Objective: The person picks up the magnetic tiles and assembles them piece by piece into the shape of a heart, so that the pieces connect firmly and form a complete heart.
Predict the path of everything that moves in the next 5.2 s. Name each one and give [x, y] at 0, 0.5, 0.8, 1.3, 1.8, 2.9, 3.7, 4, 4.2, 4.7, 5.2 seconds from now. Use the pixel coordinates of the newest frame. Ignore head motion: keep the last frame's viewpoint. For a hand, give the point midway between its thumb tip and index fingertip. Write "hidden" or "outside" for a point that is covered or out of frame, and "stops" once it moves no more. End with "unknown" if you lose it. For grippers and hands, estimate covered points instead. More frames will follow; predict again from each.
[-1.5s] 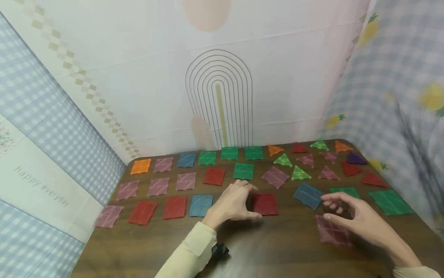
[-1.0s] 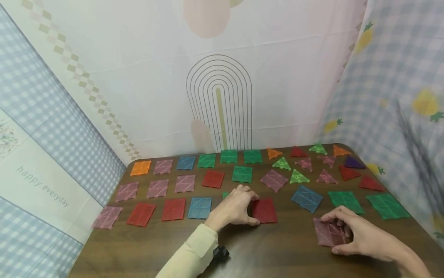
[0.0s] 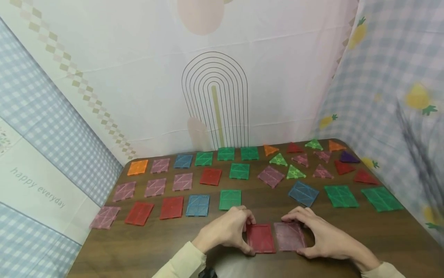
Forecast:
blue square magnetic tile: [303, 194] [303, 194] [303, 194] [304, 194] [293, 202] [282, 215] stops
green square magnetic tile: [230, 200] [230, 200] [230, 200] [230, 200] [230, 200] [230, 200] [230, 200] [230, 200] [231, 200] [237, 203] [251, 211]
left hand: [256, 239] [255, 243] [255, 244] [255, 243] [256, 242] [256, 242] [231, 191] [227, 193] [227, 196] [234, 201] [248, 210]
right hand: [288, 233] [283, 235] [294, 209] [309, 197] [300, 202] [290, 215] stops

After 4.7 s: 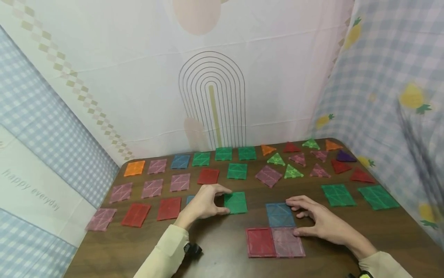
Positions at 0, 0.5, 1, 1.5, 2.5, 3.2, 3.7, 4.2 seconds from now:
green square magnetic tile: [235, 203] [249, 211] [255, 216] stops
green square magnetic tile: [338, 195] [338, 195] [338, 195] [338, 195] [331, 199] [305, 202] [293, 206] [291, 208]
left hand: [232, 201] [246, 210] [253, 215] [253, 218] stops
right hand: [290, 215] [290, 215] [289, 215] [306, 199] [330, 197] [306, 201] [295, 204] [293, 206]

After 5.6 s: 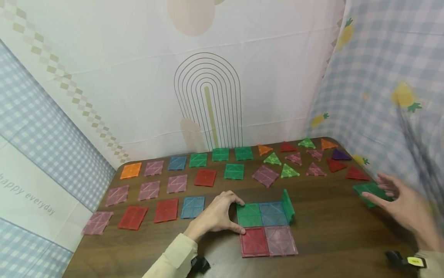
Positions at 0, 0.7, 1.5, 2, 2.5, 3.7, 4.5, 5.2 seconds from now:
green square magnetic tile: [372, 193] [371, 197] [323, 213] [305, 233] [299, 231] stops
pink square magnetic tile: [266, 176] [266, 176] [266, 176] [266, 176] [266, 176] [266, 176] [264, 185] [266, 187]
left hand: [247, 218] [247, 217] [247, 217] [247, 217] [247, 217] [266, 176] [263, 189] [262, 191]
right hand: [372, 183] [377, 198] [324, 215] [305, 236] [300, 235] [297, 227] stops

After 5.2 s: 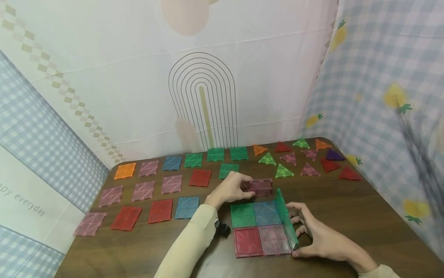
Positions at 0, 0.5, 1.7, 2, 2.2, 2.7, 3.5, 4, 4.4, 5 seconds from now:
green square magnetic tile: [228, 171] [228, 171] [232, 179] [233, 181] [234, 181] [237, 183] [241, 196] stops
left hand: [257, 191] [257, 193] [232, 185] [231, 185] [231, 182] [232, 187] [229, 192] [205, 177] [208, 180] [212, 178]

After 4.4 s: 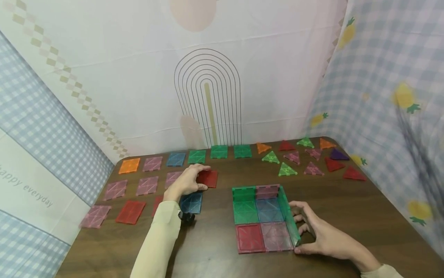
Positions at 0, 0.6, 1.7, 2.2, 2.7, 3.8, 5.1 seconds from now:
red square magnetic tile: [250, 239] [249, 235] [247, 226] [242, 217] stops
pink square magnetic tile: [276, 236] [275, 232] [271, 224] [266, 215] stops
blue square magnetic tile: [269, 210] [266, 207] [265, 201] [261, 193] stops
green square magnetic tile: [246, 212] [243, 210] [243, 202] [239, 194] stops
green square magnetic tile: [283, 202] [280, 199] [279, 193] [273, 185] stops
green square magnetic tile: [292, 227] [289, 222] [286, 215] [280, 206] stops
pink square magnetic tile: [267, 191] [264, 189] [263, 183] [259, 176] stops
green square magnetic tile: [243, 193] [241, 192] [241, 184] [238, 178] stops
red square magnetic tile: [207, 178] [213, 174] [229, 196] [227, 187] stops
blue square magnetic tile: [191, 203] [191, 203] [191, 203] [191, 203] [192, 205] [226, 212] [229, 211]
left hand: [211, 177] [216, 175] [231, 194] [210, 192] [199, 205] [227, 209] [176, 177]
right hand: [293, 224] [290, 223] [285, 215] [280, 207] stops

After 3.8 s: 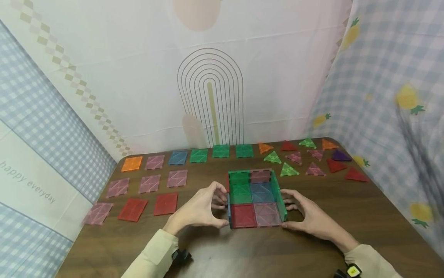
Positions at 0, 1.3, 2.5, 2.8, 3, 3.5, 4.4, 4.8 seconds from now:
pink square magnetic tile: [177, 178] [178, 178] [213, 174] [244, 189] [260, 205] [273, 220] stops
left hand: [228, 208] [178, 176] [214, 175] [246, 190] [259, 205] [271, 222] [273, 222] [276, 203]

